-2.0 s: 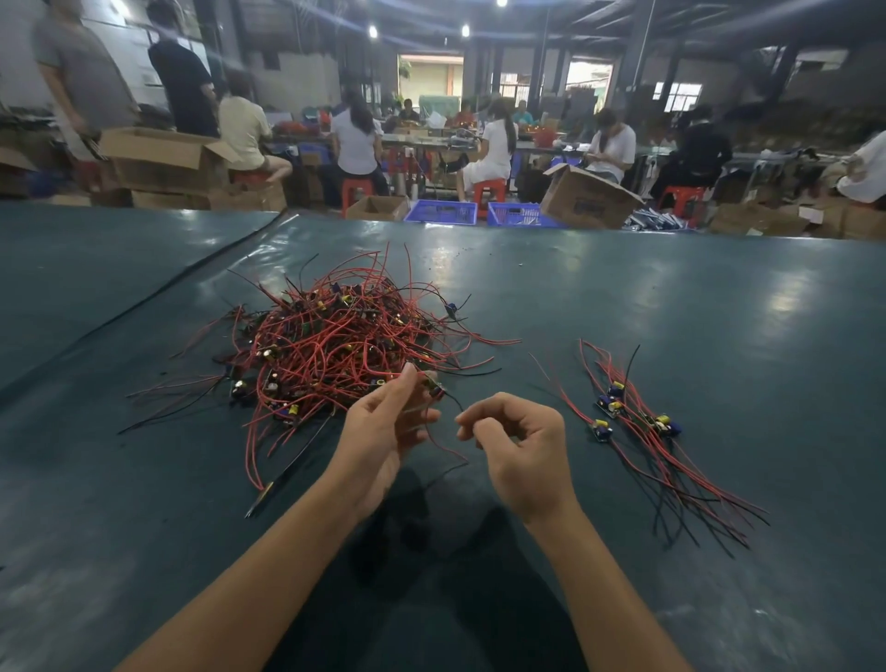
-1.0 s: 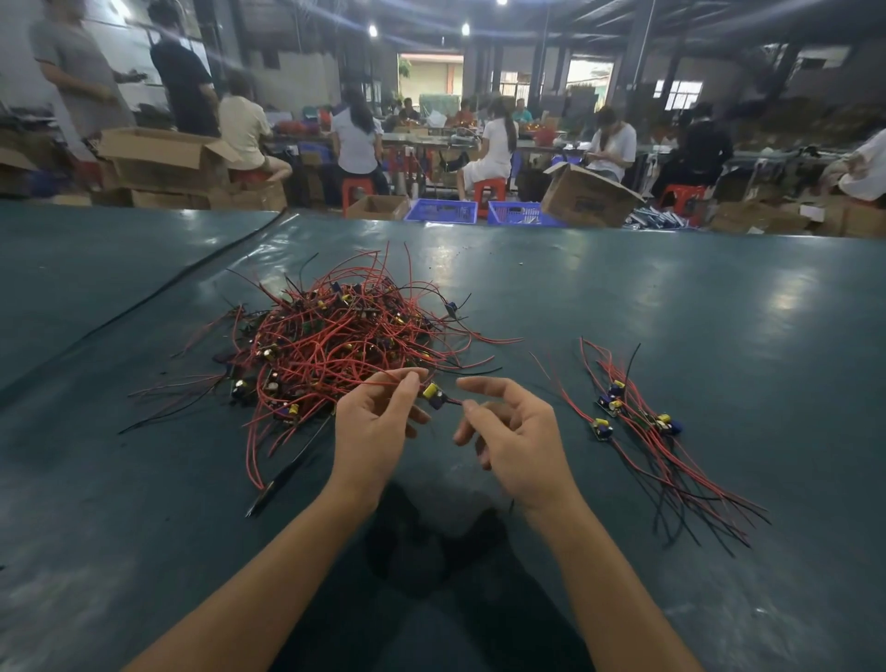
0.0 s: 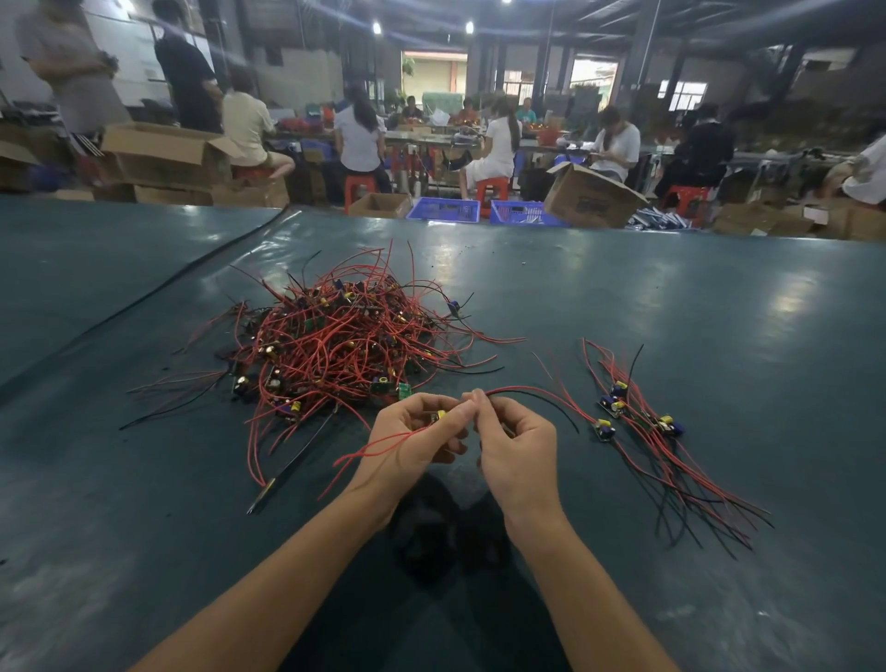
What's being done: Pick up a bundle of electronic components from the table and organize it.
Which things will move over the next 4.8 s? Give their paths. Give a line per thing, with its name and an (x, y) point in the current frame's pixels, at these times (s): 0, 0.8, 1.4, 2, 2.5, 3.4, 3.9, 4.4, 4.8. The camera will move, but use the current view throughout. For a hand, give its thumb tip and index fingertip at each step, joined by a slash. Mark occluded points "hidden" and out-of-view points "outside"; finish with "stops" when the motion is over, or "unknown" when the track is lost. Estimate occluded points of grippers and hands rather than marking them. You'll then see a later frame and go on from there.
small circuit board with red and black wires: (443, 417) (449, 423) (448, 421) (431, 393) (451, 431) (445, 420) (453, 425) (453, 421) (446, 415)
left hand: (476, 403)/(469, 410) (463, 419)/(469, 442) (455, 417)/(465, 440) (449, 391)/(451, 399) (470, 422)/(483, 429) (456, 393)/(473, 429) (467, 413)/(471, 455) (458, 402)/(465, 446) (458, 393)/(470, 436)
right hand: (473, 390)/(455, 403) (550, 386)/(533, 387) (481, 388)/(461, 404) (567, 370)/(544, 379) (450, 386)/(438, 430) (456, 390)/(440, 411) (498, 394)/(485, 401) (548, 379)/(535, 389) (482, 376)/(471, 403)

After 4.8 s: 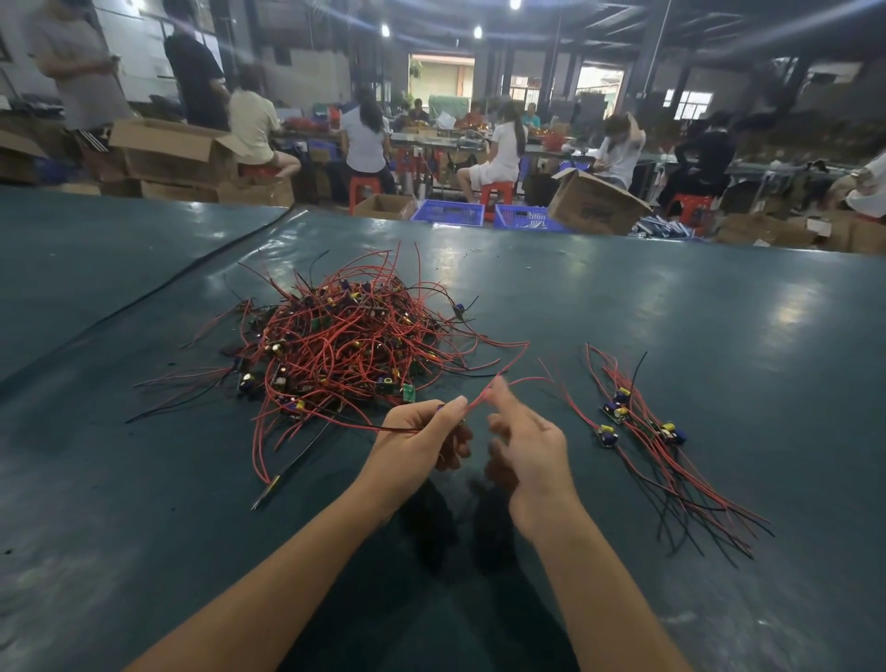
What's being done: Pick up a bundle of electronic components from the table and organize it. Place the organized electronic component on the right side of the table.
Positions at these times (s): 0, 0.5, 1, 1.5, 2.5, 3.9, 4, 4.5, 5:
small circuit board with red and black wires: (451, 417) (464, 429) (451, 405) (469, 402) hidden (619, 432) stops
small circuit board with red and black wires: hidden hidden hidden hidden hidden (467, 410) (469, 405) (487, 419) (481, 326)
left hand: (464, 396)/(475, 438) (479, 412)/(476, 458) (473, 400)/(479, 422) (477, 448)/(479, 405) (391, 407)/(387, 372) (452, 392)/(458, 393) (441, 384)/(453, 389) (396, 366)/(448, 391) (418, 399)/(417, 389)
right hand: (487, 379)/(476, 406) (562, 381)/(544, 386) (473, 385)/(462, 413) (457, 408)/(461, 414) (540, 411)/(549, 401) (480, 390)/(477, 398) (486, 388)/(482, 397) (498, 397)/(497, 411) (503, 393)/(507, 373)

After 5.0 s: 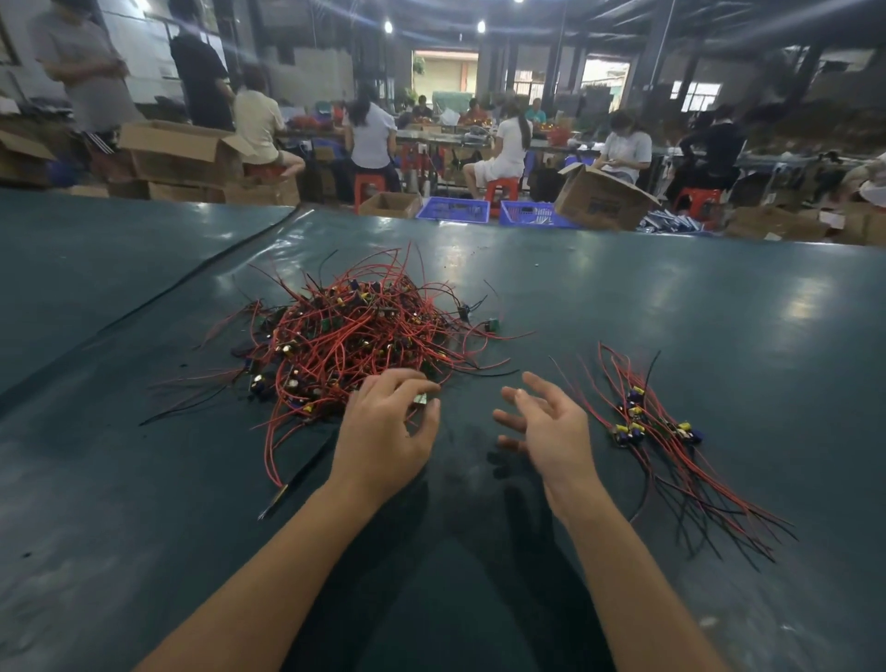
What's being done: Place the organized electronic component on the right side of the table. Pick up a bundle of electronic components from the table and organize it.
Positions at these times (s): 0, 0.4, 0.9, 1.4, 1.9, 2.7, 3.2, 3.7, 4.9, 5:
small circuit board with red and black wires: hidden hidden hidden hidden hidden (458, 400) (482, 408) (567, 368) (471, 421) (472, 421)
left hand: (432, 400)/(431, 390) (379, 402)/(365, 364) (385, 400)/(372, 393) (407, 392)/(400, 386) (404, 398)/(399, 395) (451, 414)/(465, 370) (454, 429)/(462, 367) (424, 410)/(414, 349) (482, 404)/(483, 425) (478, 401)/(481, 428)
right hand: (517, 393)/(520, 373) (507, 404)/(498, 396) (506, 404)/(497, 397) (504, 405)/(494, 397) (503, 404)/(492, 398) (483, 393)/(467, 404) (488, 402)/(480, 394) (575, 374)/(589, 350) (484, 395)/(469, 410) (491, 392)/(475, 408)

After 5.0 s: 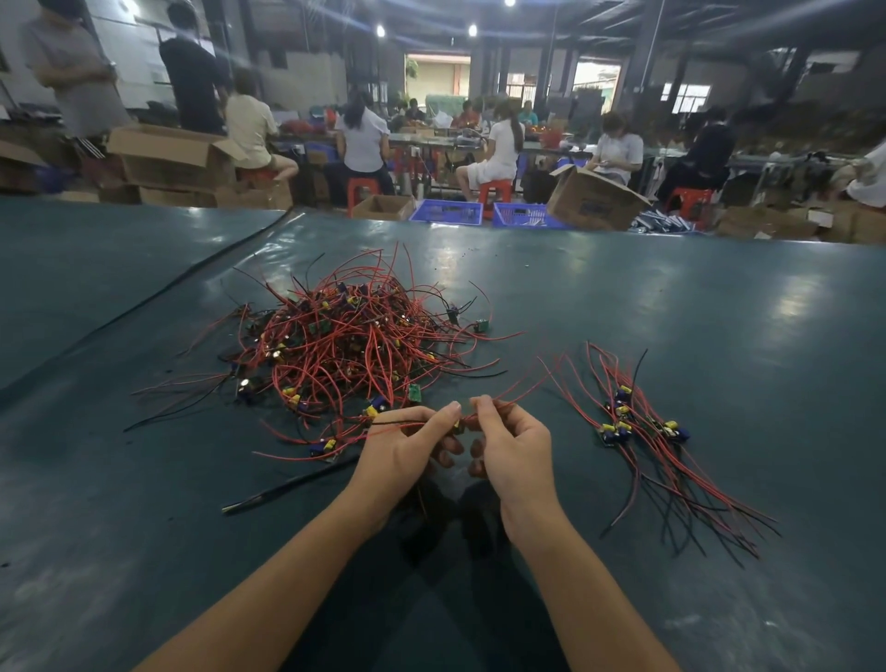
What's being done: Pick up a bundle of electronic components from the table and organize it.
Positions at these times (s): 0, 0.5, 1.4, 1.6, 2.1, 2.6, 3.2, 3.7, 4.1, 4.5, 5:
small circuit board with red and black wires: (457, 423) (460, 425) (454, 416) (450, 410) (436, 392) (446, 428) (454, 410) (453, 418) (444, 416) (447, 416) (432, 407)
left hand: (461, 402)/(465, 429) (463, 405)/(465, 442) (460, 401)/(462, 434) (456, 394)/(459, 430) (442, 388)/(449, 407) (457, 408)/(475, 437) (489, 418)/(489, 442) (463, 405)/(466, 445) (472, 401)/(471, 447) (465, 403)/(458, 446) (438, 375)/(433, 434)
right hand: (476, 393)/(460, 410) (476, 404)/(455, 432) (525, 390)/(502, 400) (555, 385)/(533, 388) (555, 371)/(525, 378) (467, 379)/(442, 420) (471, 385)/(455, 406) (528, 379)/(514, 388) (526, 371)/(512, 390) (523, 378)/(506, 390) (528, 358)/(517, 421)

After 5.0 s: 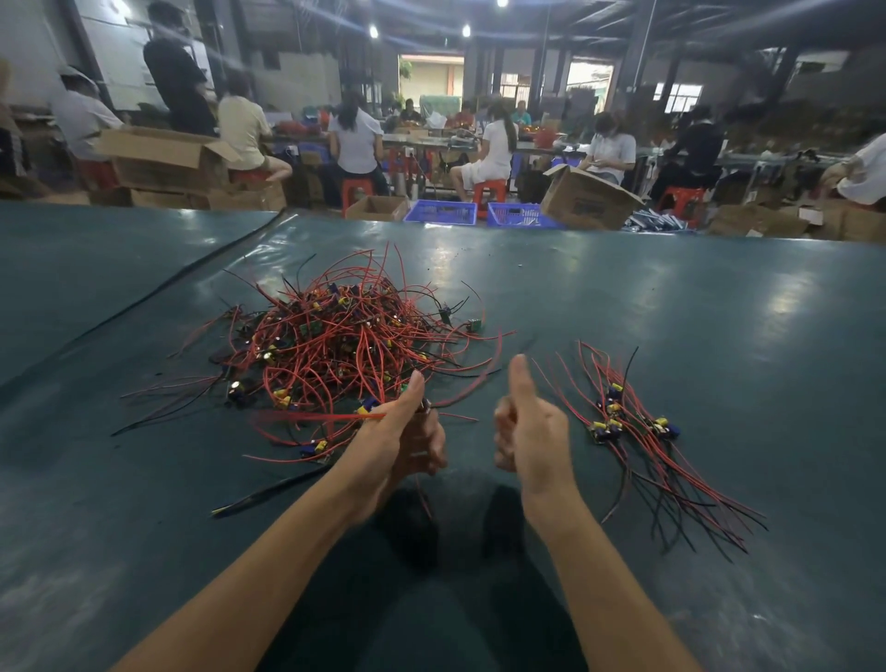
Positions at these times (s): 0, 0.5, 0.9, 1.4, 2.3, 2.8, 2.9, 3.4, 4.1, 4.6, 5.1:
small circuit board with red and black wires: (419, 407) (501, 380) (600, 402) (612, 409) stops
small circuit board with red and black wires: (367, 407) (367, 407) (374, 407) (422, 400) (449, 400) (448, 408) (448, 412) (446, 413) (435, 412) (439, 408) (421, 377)
left hand: (426, 376)/(422, 434) (455, 398)/(454, 436) (382, 416)/(379, 384) (432, 412)/(433, 368) (431, 387)/(452, 403) (439, 385)/(439, 404) (452, 393)/(447, 411) (446, 392)/(448, 429) (443, 387)/(452, 418) (447, 386)/(456, 418) (428, 376)/(441, 395)
right hand: (517, 357)/(506, 420) (533, 369)/(509, 417) (611, 377)/(591, 387) (496, 370)/(473, 398) (470, 384)/(464, 395) (458, 389)/(456, 413) (450, 392)/(445, 415) (450, 391)/(442, 422) (526, 377)/(502, 387) (526, 379)/(505, 387) (561, 357)/(517, 366)

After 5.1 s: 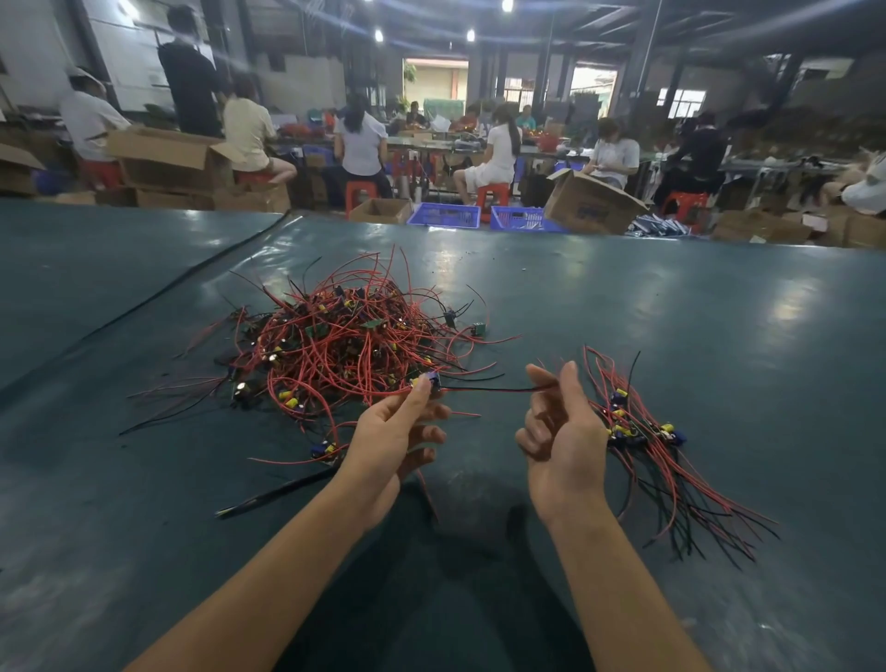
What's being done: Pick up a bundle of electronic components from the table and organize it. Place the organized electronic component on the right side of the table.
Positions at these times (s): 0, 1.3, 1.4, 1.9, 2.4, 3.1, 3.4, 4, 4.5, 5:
small circuit board with red and black wires: (428, 381) (454, 411) (457, 413) (461, 415) (454, 414) (427, 401) (415, 387) (508, 411) (615, 421) (603, 435)
left hand: (434, 380)/(447, 399) (460, 395)/(478, 418) (464, 400)/(480, 425) (464, 397)/(485, 436) (460, 396)/(474, 438) (441, 391)/(459, 425) (422, 381)/(444, 418) (468, 434)/(466, 369) (403, 420)/(418, 407) (373, 425)/(396, 412)
right hand: (567, 363)/(523, 371) (462, 396)/(456, 424) (468, 397)/(462, 425) (557, 386)/(549, 397) (476, 383)/(467, 435) (601, 370)/(560, 396) (567, 368)/(572, 376) (524, 361)/(506, 372) (578, 407)/(613, 385) (515, 409)/(534, 396)

